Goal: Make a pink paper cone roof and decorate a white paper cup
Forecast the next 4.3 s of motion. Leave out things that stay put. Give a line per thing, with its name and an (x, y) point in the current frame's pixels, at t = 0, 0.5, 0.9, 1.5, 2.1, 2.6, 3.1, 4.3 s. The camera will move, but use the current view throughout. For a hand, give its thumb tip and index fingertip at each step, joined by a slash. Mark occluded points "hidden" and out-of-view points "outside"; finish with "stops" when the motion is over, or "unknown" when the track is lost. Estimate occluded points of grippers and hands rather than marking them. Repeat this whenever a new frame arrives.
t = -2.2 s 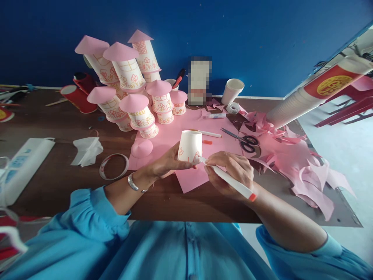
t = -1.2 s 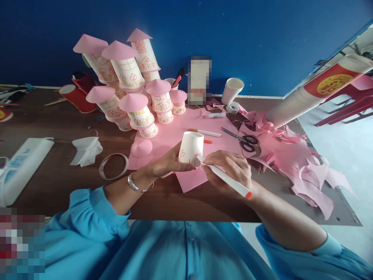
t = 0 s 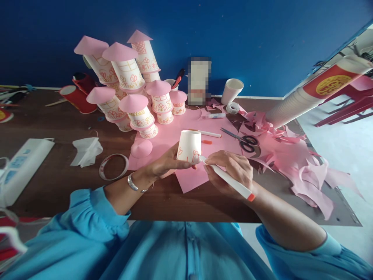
white marker with red end: (227, 179) (228, 179) (228, 179) (229, 176) (228, 179) (230, 178) (228, 179) (222, 184)
right hand: (207, 163)/(206, 165) (206, 164)/(206, 166) (206, 164)/(205, 166) (209, 160)/(207, 164) (207, 163)/(206, 166) (209, 162)/(208, 165) (208, 163)/(206, 165) (201, 171)/(199, 172)

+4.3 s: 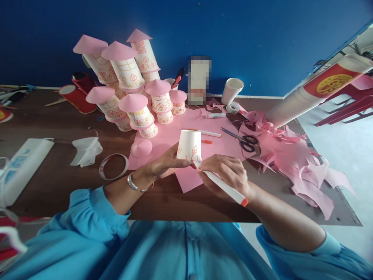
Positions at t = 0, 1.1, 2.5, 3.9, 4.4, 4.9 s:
white marker with red end: (222, 184) (224, 181) (223, 182) (233, 179) (226, 174) (232, 171)
left hand: (193, 165)/(199, 153) (192, 165)/(199, 148) (196, 169)/(203, 149) (194, 163)/(201, 142) (190, 160)/(198, 142) (194, 160)/(198, 141)
right hand: (201, 171)/(199, 172) (203, 166)/(203, 171) (202, 167)/(201, 170) (210, 165)/(209, 166) (206, 165)/(205, 162) (210, 158)/(210, 157)

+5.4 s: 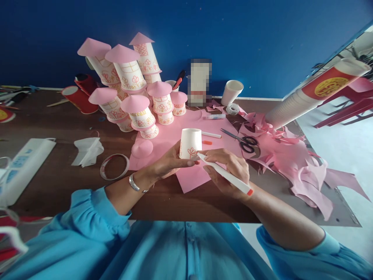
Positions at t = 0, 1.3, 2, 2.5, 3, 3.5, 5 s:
left hand: (196, 164)/(200, 145) (193, 161)/(200, 148) (191, 158)/(199, 147) (193, 158)/(201, 146) (193, 159)/(202, 147) (192, 159)/(199, 148) (195, 161)/(202, 144)

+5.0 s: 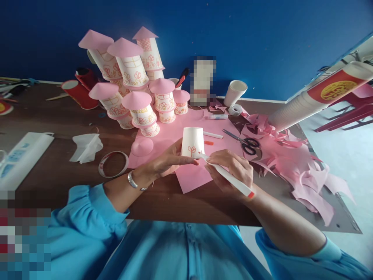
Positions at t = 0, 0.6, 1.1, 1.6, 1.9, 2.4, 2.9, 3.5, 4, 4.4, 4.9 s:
white marker with red end: (228, 176) (222, 159) (224, 164) (227, 179) (228, 178) (225, 179) (225, 180) (225, 182) (223, 182) (225, 180) (228, 183)
left hand: (197, 162)/(203, 144) (193, 156)/(198, 140) (189, 155)/(197, 137) (193, 160)/(196, 147) (194, 162)/(195, 147) (196, 162)/(203, 143) (198, 164)/(203, 148) (198, 165)/(203, 145) stops
right hand: (207, 163)/(207, 164) (207, 164)/(215, 142) (212, 166)/(210, 151) (215, 173)/(212, 170) (216, 169)/(212, 170) (214, 170)/(211, 172) (214, 171)/(210, 173) (212, 173)/(209, 174) (211, 173)/(208, 174) (214, 168)/(210, 172) (216, 172)/(212, 176)

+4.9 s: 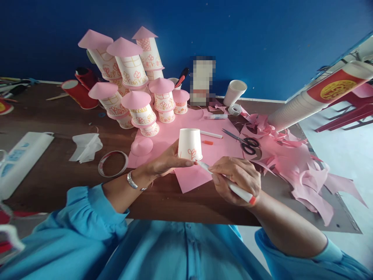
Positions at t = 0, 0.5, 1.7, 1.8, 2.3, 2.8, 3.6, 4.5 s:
white marker with red end: (227, 183) (225, 183) (224, 184) (229, 184) (228, 158) (220, 167) (229, 176) (230, 180)
left hand: (198, 165)/(204, 145) (196, 168)/(204, 143) (198, 172)/(202, 153) (197, 172)/(201, 152) (192, 153)/(203, 137) (195, 165)/(199, 142) (192, 158)/(201, 149) (192, 159)/(198, 147)
right hand: (215, 171)/(211, 175) (214, 172)/(210, 176) (211, 173)/(208, 178) (216, 175)/(212, 177) (216, 160)/(216, 144) (210, 173)/(206, 156) (214, 167)/(209, 170) (214, 168)/(211, 172)

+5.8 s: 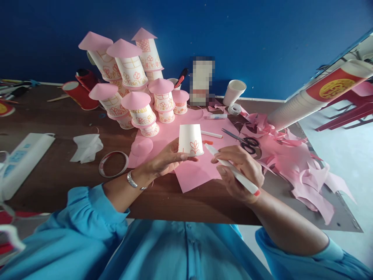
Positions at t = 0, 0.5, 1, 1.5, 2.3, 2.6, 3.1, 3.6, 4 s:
white marker with red end: (233, 170) (228, 160) (227, 169) (226, 168) (228, 171) (226, 174) stops
right hand: (217, 166)/(215, 159) (213, 159)/(213, 147) (213, 168)/(213, 155) (213, 165)/(213, 157) (213, 165)/(212, 161) (211, 164)/(209, 165) stops

